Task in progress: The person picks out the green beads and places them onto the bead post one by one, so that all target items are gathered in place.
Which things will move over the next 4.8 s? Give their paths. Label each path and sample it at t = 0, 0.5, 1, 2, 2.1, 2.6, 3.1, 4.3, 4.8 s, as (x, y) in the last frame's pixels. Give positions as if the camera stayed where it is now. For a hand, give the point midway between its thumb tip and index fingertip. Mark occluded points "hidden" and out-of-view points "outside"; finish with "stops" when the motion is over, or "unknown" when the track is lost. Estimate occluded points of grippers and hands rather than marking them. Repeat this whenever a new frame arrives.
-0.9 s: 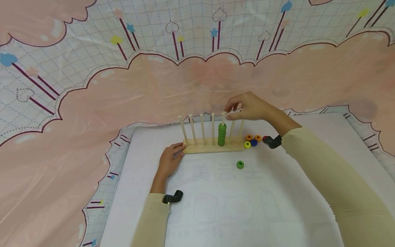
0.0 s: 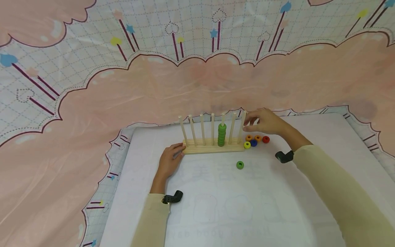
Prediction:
green wooden bead: (240, 165) (240, 165) (240, 165) (239, 165) (239, 164) (239, 164) (239, 160) (244, 133) (240, 125)
right hand: (239, 128) (240, 142) (238, 153) (235, 165) (235, 165) (235, 165) (236, 161) (240, 134) (236, 125)

